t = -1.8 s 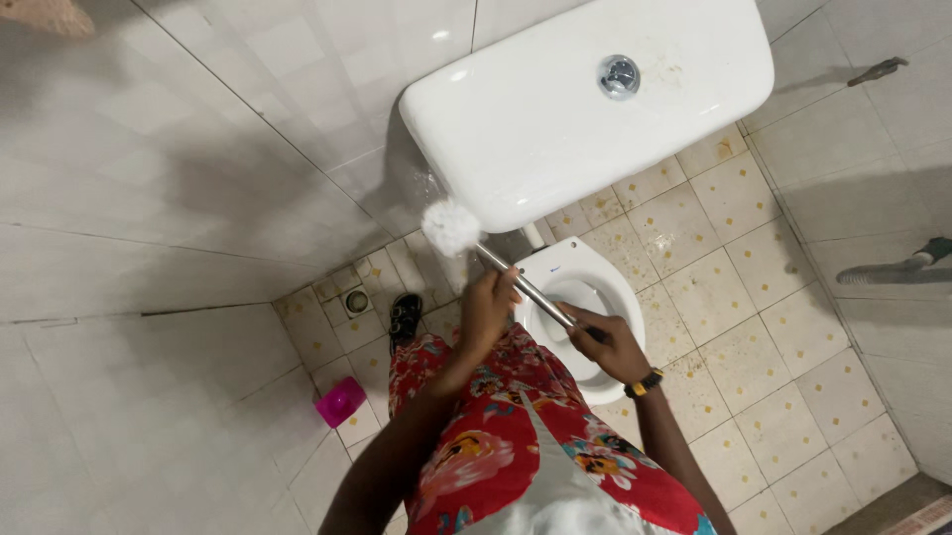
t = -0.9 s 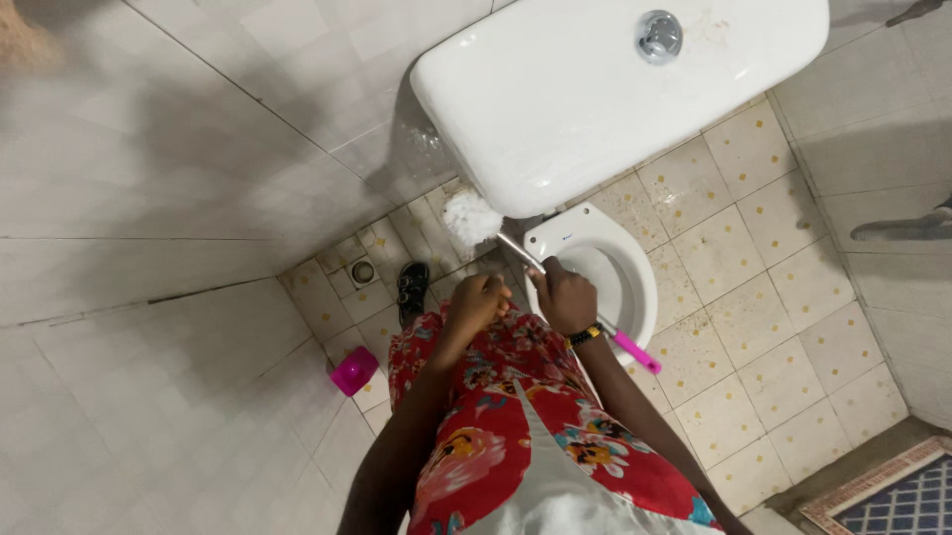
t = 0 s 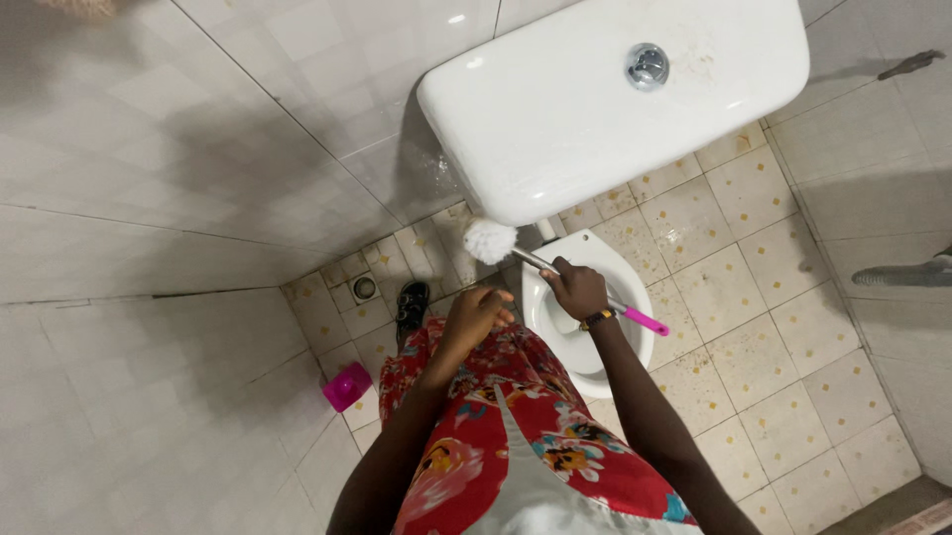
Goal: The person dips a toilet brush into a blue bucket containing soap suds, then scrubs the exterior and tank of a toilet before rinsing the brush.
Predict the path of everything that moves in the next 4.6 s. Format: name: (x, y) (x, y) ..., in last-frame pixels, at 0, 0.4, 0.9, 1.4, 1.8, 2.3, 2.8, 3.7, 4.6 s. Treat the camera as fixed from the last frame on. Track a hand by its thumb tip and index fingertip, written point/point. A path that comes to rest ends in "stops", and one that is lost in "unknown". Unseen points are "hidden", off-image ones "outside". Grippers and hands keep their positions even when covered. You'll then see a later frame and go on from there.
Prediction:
toilet brush with white bristles, metal shaft and pink grip: (567, 279) (558, 269) (550, 283) (566, 289) (558, 306) (562, 302) (568, 310) (566, 295) (567, 312)
left hand: (499, 293)/(509, 297) (505, 302)/(513, 306) (494, 298)/(503, 301) (497, 295)/(507, 302) (499, 296)/(509, 300) (510, 304)/(517, 306) (510, 304)/(520, 307) (517, 302)/(527, 308) (527, 315)/(537, 318)
right hand: (541, 271)/(555, 273) (530, 262)/(546, 263) (515, 268)/(533, 272) (533, 277)/(549, 275) (528, 288)/(544, 288) (526, 285)/(543, 273) (542, 296)/(557, 296) (530, 277)/(538, 275) (536, 296)/(551, 297)

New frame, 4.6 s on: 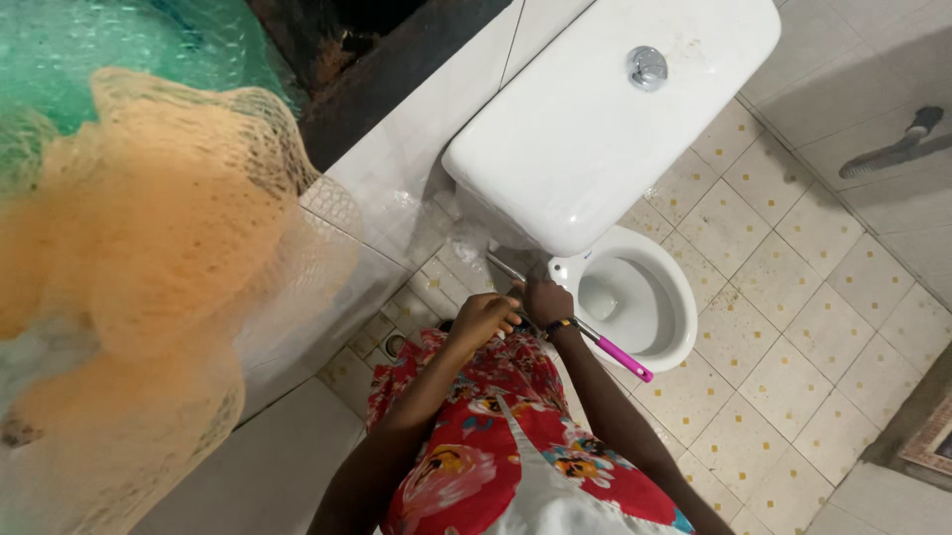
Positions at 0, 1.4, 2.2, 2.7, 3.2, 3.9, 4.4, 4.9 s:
toilet brush with white bristles, metal shaft and pink grip: (546, 299) (539, 281) (557, 302) (560, 297) (570, 325) (589, 335) (566, 322) (610, 405)
left hand: (506, 304)/(516, 306) (496, 308)/(507, 307) (493, 316)/(509, 321) (507, 318)/(518, 320) (516, 316)/(529, 318) (513, 332)/(525, 332) (534, 329)/(541, 327) (595, 391)/(604, 390)
right hand: (515, 283)/(530, 283) (513, 267)/(528, 266) (539, 294)/(551, 290) (535, 282)/(549, 287) (530, 290)/(540, 294) (543, 294)/(555, 292) (562, 329)/(566, 329) (598, 403)/(592, 400)

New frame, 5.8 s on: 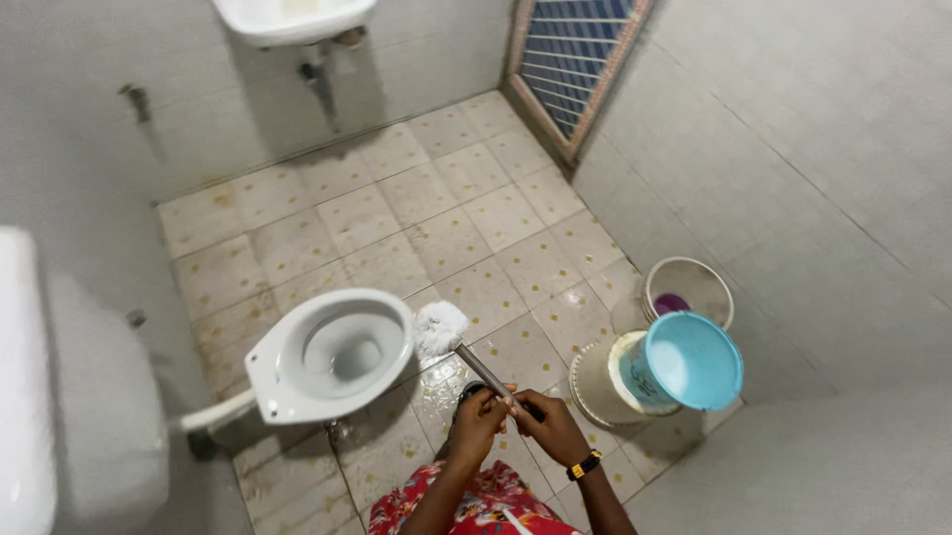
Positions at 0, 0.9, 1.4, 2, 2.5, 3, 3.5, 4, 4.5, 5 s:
toilet brush with white bristles, metal shaft and pink grip: (510, 400) (562, 318) (635, 368) (620, 392) (615, 401) (627, 421) (620, 416) (632, 407) (626, 404) (621, 409)
left hand: (508, 399)/(513, 389) (569, 321)/(564, 331) (602, 340)/(611, 342) (634, 347)/(634, 356) (629, 355)/(630, 362) (631, 364)/(633, 370) (634, 359)/(634, 368) (628, 350)/(630, 359) (624, 387)/(620, 394) (636, 410)/(623, 414)
right hand: (509, 411)/(507, 405) (563, 360)/(576, 359) (622, 386)/(625, 385) (611, 393)/(620, 393) (608, 402)/(608, 407) (619, 427)/(619, 431) (607, 409)/(604, 419) (624, 406)/(625, 411) (612, 408)/(606, 412) (654, 413)/(649, 418)

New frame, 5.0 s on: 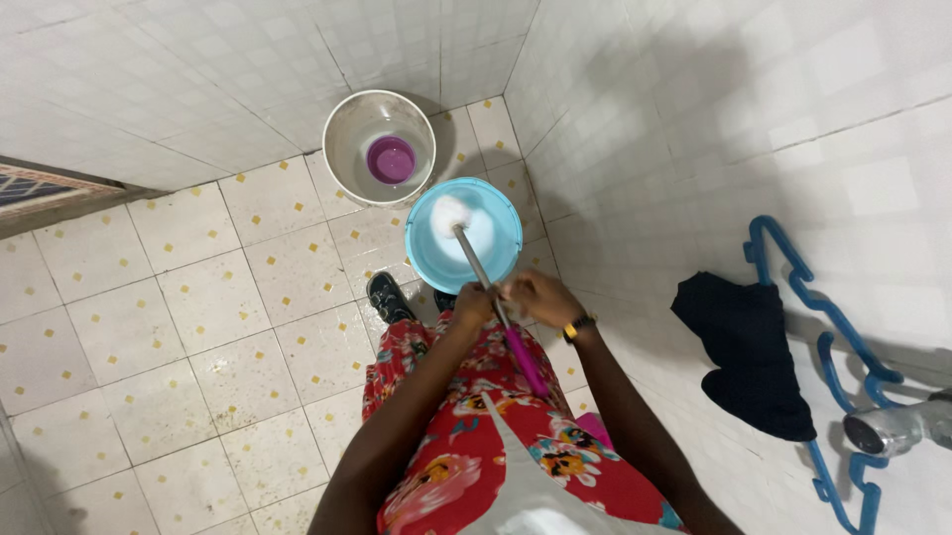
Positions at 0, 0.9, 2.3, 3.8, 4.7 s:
toilet brush with white bristles, metal shaft and pink grip: (492, 296) (511, 279) (498, 279) (448, 445) outside
left hand: (497, 283)/(497, 293) (479, 301)/(481, 305) (461, 301)/(469, 305) (431, 465)/(454, 466) outside
right hand: (508, 292)/(509, 285) (505, 278)/(507, 268) (490, 276)/(502, 284) (441, 447)/(423, 437) outside

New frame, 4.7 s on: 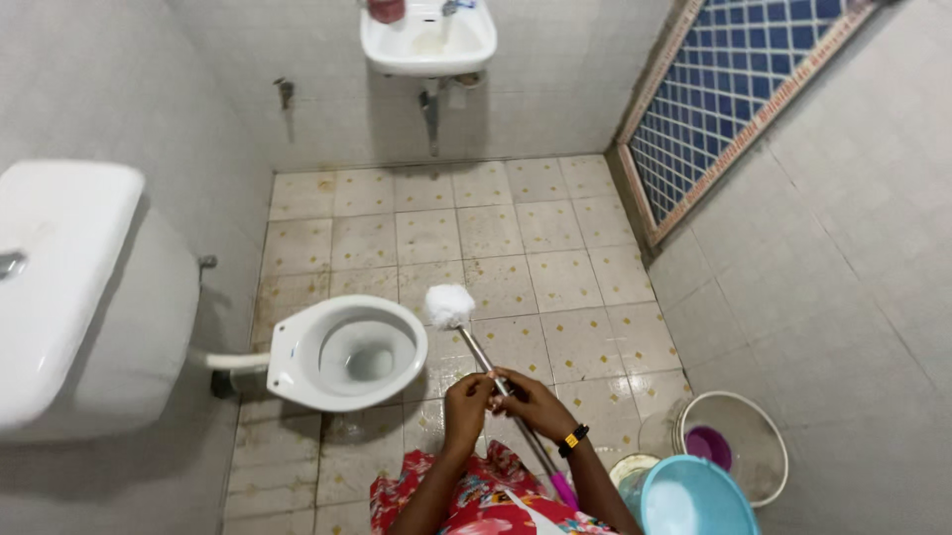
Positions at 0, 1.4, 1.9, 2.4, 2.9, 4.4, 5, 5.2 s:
toilet brush with white bristles, metal shaft and pink grip: (504, 391) (375, 365) (327, 278) (336, 264) (328, 296) (358, 287) (341, 283) (369, 280)
left hand: (490, 378)/(496, 386) (358, 369)/(356, 364) (321, 360)/(298, 357) (317, 346)/(318, 342) (310, 337)/(317, 330) (286, 340)/(305, 328) (262, 364)/(309, 341) (251, 377)/(296, 349)
right hand: (499, 400)/(490, 373) (380, 370)/(375, 362) (331, 288)/(334, 279) (328, 269)/(340, 271) (332, 304)/(349, 297) (351, 284)/(361, 293) (336, 287)/(341, 280) (361, 283)/(368, 282)

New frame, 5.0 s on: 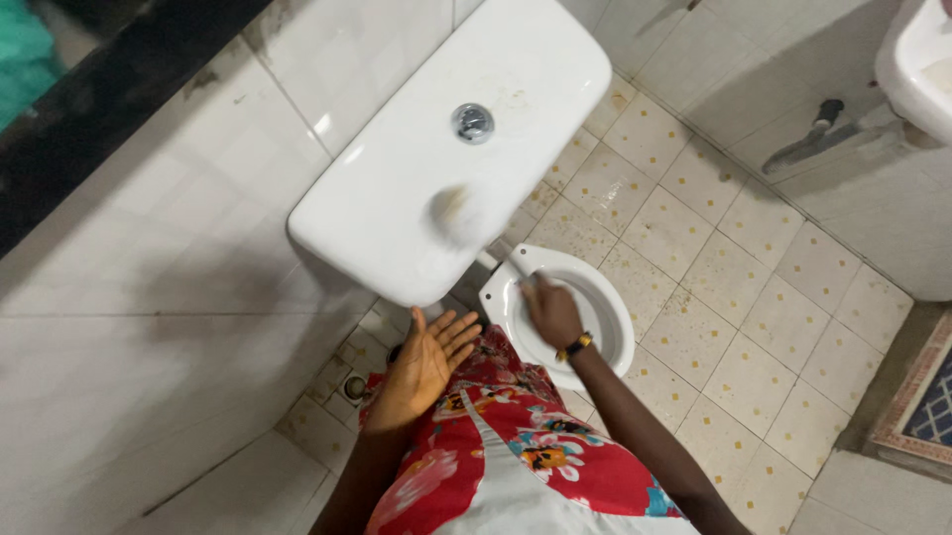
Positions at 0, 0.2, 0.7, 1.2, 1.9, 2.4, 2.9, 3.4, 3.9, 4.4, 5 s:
toilet brush with white bristles, metal shaft and pink grip: (530, 282) (549, 294) (496, 274) (525, 257) (486, 285) (525, 310) (554, 242) (522, 290) (525, 308) (560, 235) (568, 259)
left hand: (411, 310)/(458, 310) (394, 314)/(442, 306) (354, 328)/(425, 315) (357, 319)/(426, 308) (347, 322)/(398, 306) (360, 313)/(400, 296) (364, 316)/(401, 301) (386, 323)/(408, 309) (411, 333)/(406, 329) (458, 320)/(439, 290) (471, 317)/(441, 283)
right hand: (525, 285)/(531, 275) (543, 292)/(546, 291) (483, 279)/(497, 287) (517, 258)/(518, 273) (480, 295)/(495, 294) (507, 313)/(523, 309) (539, 241)/(557, 255) (500, 290)/(514, 282) (507, 303)/(502, 276) (550, 244)/(555, 208) (546, 242)/(536, 216)

